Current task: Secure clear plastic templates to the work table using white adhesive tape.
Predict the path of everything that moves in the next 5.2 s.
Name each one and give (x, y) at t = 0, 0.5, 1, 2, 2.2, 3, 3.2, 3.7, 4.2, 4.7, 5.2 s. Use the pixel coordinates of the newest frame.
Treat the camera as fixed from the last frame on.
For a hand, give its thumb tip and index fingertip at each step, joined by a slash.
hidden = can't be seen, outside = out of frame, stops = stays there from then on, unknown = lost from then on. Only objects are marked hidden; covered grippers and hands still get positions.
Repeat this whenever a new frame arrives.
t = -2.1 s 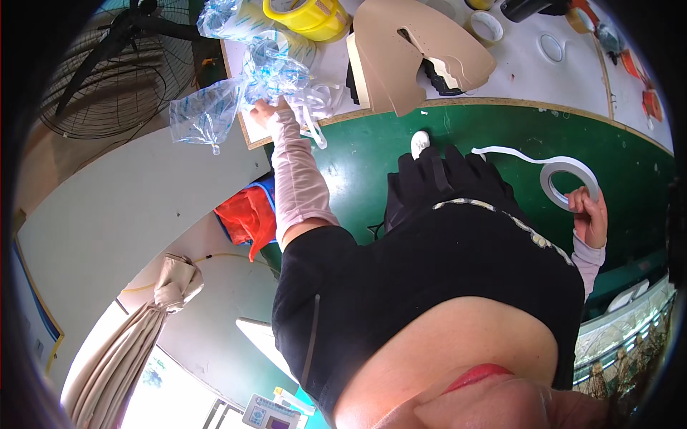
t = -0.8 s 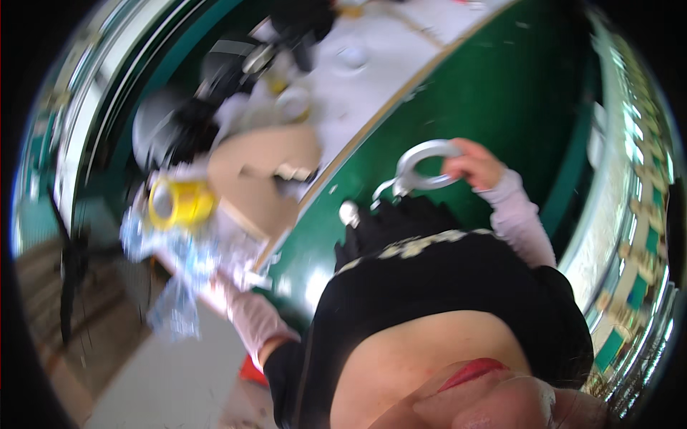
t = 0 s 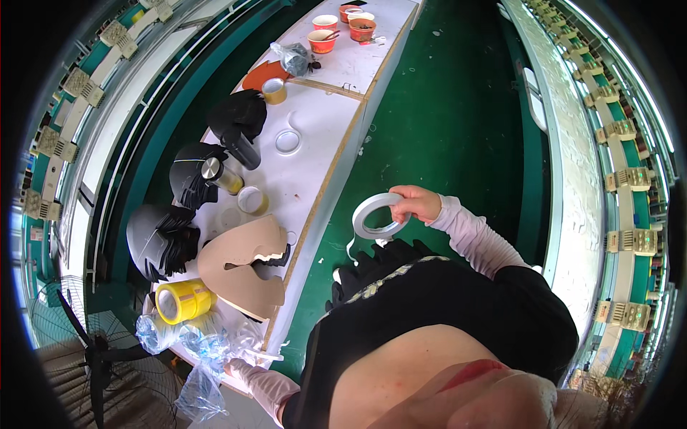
white tape roll: (381, 216) (378, 218) (379, 213) (257, 271) (246, 300) (257, 324) (259, 325) (264, 323) (267, 324) (296, 335) (423, 284)
bunch of white tape backing strips: (249, 341) (249, 341) (249, 341) (255, 346) (252, 350) (241, 365) (234, 365) (237, 361) (231, 368) (236, 363) (255, 348)
left hand: (228, 359)/(230, 364) (227, 360)/(228, 363) (225, 355)/(227, 359) (235, 342)/(239, 345) (241, 348)/(241, 348) (250, 357)/(247, 352) (244, 366)/(242, 362) (256, 358)/(250, 351) (264, 362)/(250, 356) (254, 364)/(241, 356) (356, 287)/(352, 287)
right hand: (393, 209)/(393, 211) (389, 212)/(389, 214) (390, 209)/(389, 210) (273, 297)/(246, 283) (268, 324)/(233, 315) (253, 344)/(248, 321) (255, 343)/(251, 321) (264, 347)/(253, 324) (265, 351)/(260, 320) (289, 356)/(285, 326) (397, 310)/(416, 272)

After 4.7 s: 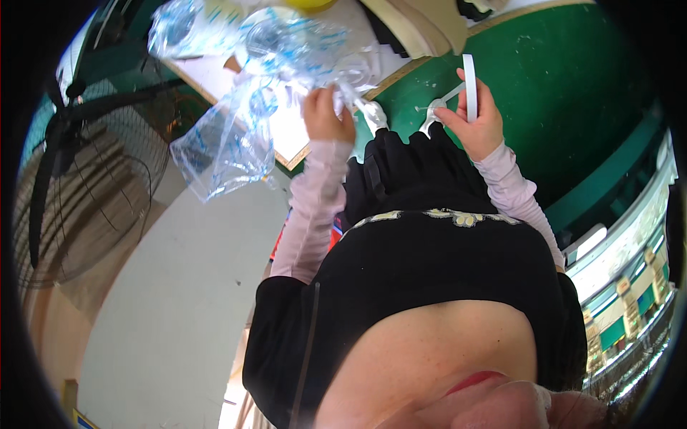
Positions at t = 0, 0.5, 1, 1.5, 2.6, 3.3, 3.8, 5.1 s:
white tape roll: (470, 88) (599, 146) (650, 169) hidden hidden hidden hidden hidden
bunch of white tape backing strips: (346, 84) (461, 58) hidden hidden hidden hidden hidden hidden
left hand: (352, 105)/(345, 83) (558, 95)/(549, 92) (598, 57)/(597, 51) unknown
right hand: (435, 110)/(458, 70) (580, 146)/(597, 132) (651, 184)/(649, 167) (667, 199)/(664, 187) unknown

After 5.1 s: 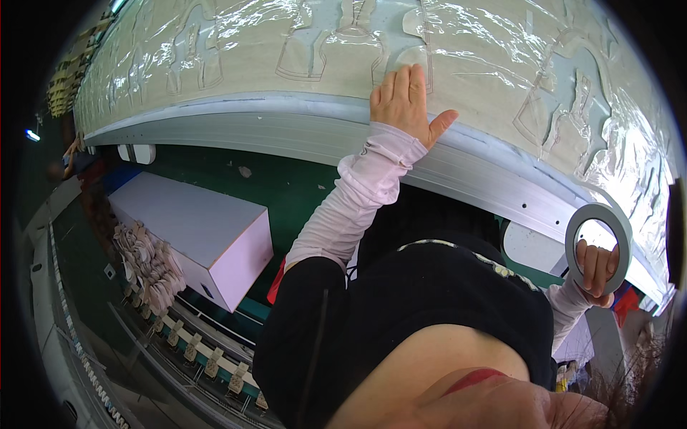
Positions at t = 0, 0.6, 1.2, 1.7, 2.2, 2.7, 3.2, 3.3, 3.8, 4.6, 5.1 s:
white tape roll: (598, 249) (588, 232) (607, 257) (604, 242) (613, 250) (618, 240) (617, 213) (613, 204) (529, 136) (481, 79) hidden
left hand: (459, 118)/(417, 71) (412, 105)/(372, 59) (508, 166)/(516, 110) (512, 171)/(527, 122) (561, 202)/(583, 163) (559, 203)/(584, 170) (528, 214)/(552, 202) (515, 190)/(530, 180) (425, 120)/(426, 84) (411, 106)/(419, 74) (419, 90)/(412, 84)
right hand: (601, 307)/(611, 266) (619, 280)/(605, 242) (623, 301)/(620, 275) (625, 278)/(625, 237) (629, 284)/(632, 244) (631, 277)/(634, 243) (632, 251)/(632, 206) (631, 244)/(627, 194) (565, 154)/(556, 122) (482, 92)/(474, 81) (478, 49)/(484, 44)

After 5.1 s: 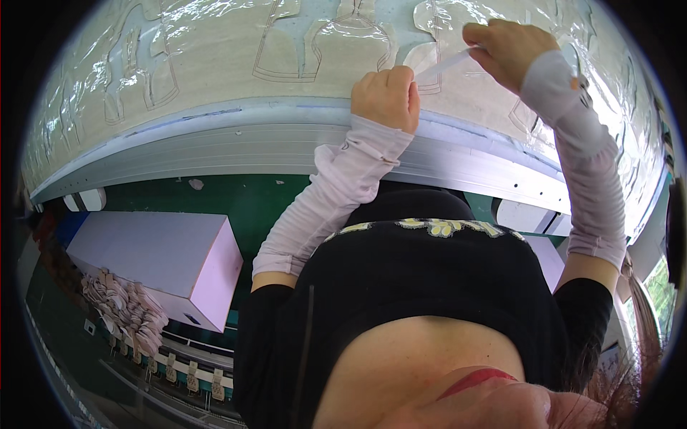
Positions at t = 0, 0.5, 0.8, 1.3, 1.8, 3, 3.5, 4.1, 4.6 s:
left hand: (412, 85)/(406, 81) (409, 81)/(405, 81) (411, 83)/(414, 76) (415, 86)/(428, 66) (419, 80)/(426, 57) (392, 89)/(398, 84) (394, 68)/(393, 64) (394, 83)/(397, 83) (392, 89)/(398, 83)
right hand: (478, 46)/(482, 41) (463, 37)/(464, 35) (467, 53)/(463, 41) (469, 56)/(463, 40) (455, 41)/(464, 28) (442, 30)/(443, 20) (440, 26)/(441, 19) stops

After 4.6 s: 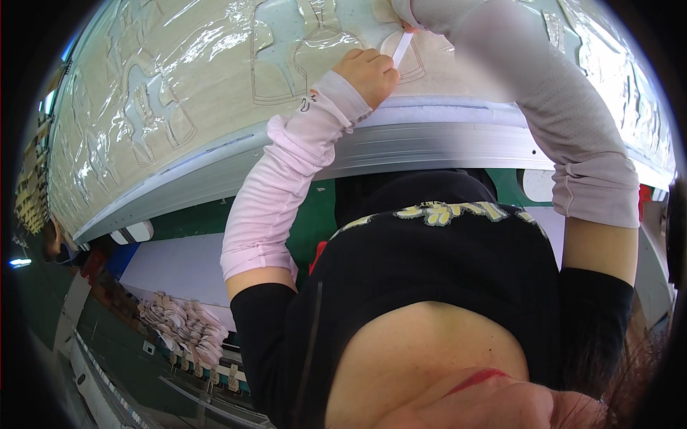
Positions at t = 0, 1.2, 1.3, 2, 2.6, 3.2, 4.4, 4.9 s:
left hand: (386, 83)/(390, 76) (388, 64)/(384, 60) (387, 64)/(384, 60) (395, 57)/(392, 57) (389, 60)/(386, 59) (393, 20)/(400, 15) (432, 74)/(434, 57) (417, 46)/(414, 34)
right hand: (407, 9)/(408, 5) (406, 5)/outside (406, 5)/outside (407, 9)/(408, 2) (402, 6)/outside (409, 12)/(412, 4) (425, 13)/(422, 15) (427, 12)/(419, 9)

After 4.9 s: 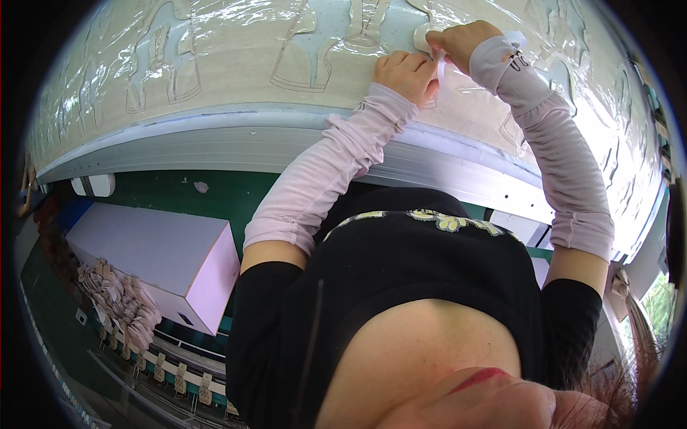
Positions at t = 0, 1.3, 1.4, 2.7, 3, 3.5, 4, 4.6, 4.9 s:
white tape roll: hidden (530, 146) (528, 154) (433, 170) (427, 171) (383, 152) (272, 143) (242, 142) (239, 136)
left hand: (432, 79)/(435, 68) (449, 66)/(444, 61) (454, 54)/(451, 50) (331, 67)/(320, 33) (328, 104)/(301, 66) (316, 106)/(298, 71) (227, 110)/(213, 84) (192, 109)/(169, 87) (173, 110)/(156, 90)
right hand: (453, 53)/(446, 49) (540, 122)/(541, 113) (538, 131)/(540, 121) (443, 149)/(447, 145) (432, 149)/(437, 143) (387, 128)/(391, 115) (280, 121)/(293, 111) (244, 117)/(256, 105) (240, 117)/(249, 103)

